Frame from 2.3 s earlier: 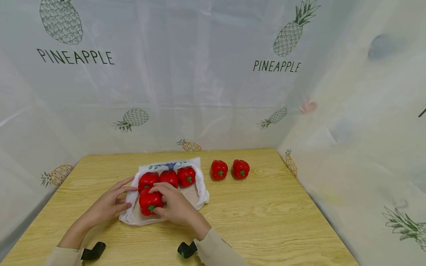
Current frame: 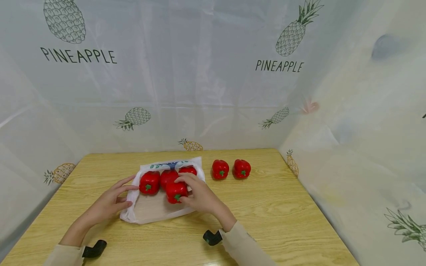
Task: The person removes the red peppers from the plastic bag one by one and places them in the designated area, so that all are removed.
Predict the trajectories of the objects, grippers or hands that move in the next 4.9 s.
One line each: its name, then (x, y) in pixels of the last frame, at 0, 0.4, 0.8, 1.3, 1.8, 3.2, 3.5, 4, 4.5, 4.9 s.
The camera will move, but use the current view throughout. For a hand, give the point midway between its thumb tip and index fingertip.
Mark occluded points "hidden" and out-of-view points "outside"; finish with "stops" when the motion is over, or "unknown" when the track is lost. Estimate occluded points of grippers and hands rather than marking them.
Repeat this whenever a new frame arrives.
red bell pepper: (176, 190) (183, 189) (191, 187) (206, 181) (228, 171) (262, 164) (261, 165) (261, 167) stops
right hand: (176, 194) (183, 192) (191, 191) (207, 184) (229, 174) (267, 165) (266, 166) (266, 168) stops

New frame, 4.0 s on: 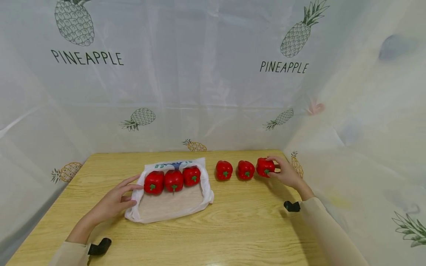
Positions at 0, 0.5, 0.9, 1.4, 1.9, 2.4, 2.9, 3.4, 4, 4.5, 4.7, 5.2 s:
right hand: (270, 169) (271, 171) (270, 171) (271, 172) (272, 171) (272, 171) (269, 163) (251, 160) (227, 166) (209, 170) (203, 173) (196, 176)

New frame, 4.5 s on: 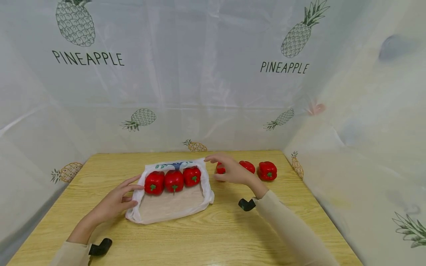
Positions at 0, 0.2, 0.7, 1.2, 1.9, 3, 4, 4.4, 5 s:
right hand: (209, 171) (204, 174) (197, 176) (192, 177) (189, 178) (188, 177) (187, 179) (188, 181) (193, 178)

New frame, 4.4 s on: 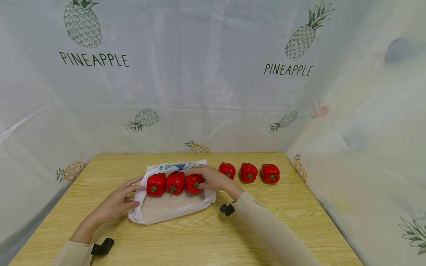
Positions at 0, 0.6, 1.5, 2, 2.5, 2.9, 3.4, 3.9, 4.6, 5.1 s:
red bell pepper: (194, 183) (198, 179) (218, 178) (230, 178) (233, 184) (233, 188) (233, 192) (233, 194) stops
right hand: (190, 182) (196, 179) (217, 178) (229, 178) (233, 185) (233, 190) (233, 193) (233, 195) (233, 198) (233, 198)

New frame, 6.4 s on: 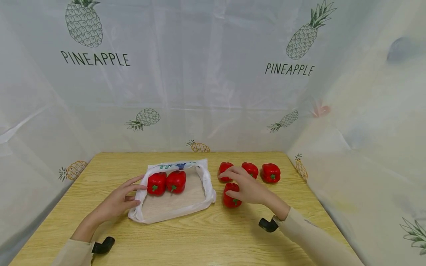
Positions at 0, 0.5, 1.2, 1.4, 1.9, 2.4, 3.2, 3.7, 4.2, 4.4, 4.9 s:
right hand: (224, 188) (203, 182) (185, 180) (183, 181) (177, 184) (175, 186) (173, 184) (173, 185) (174, 187) (175, 188) (178, 189)

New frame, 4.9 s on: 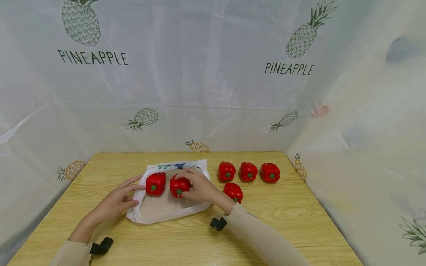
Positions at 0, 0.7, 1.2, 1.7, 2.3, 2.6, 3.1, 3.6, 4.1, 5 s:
red bell pepper: (180, 186) (191, 181) (205, 175) (224, 170) (240, 175) (245, 177) (252, 180) (257, 184) (257, 188) (257, 193)
right hand: (177, 189) (188, 184) (204, 178) (223, 174) (241, 178) (246, 180) (253, 183) (258, 187) (259, 192) (259, 196)

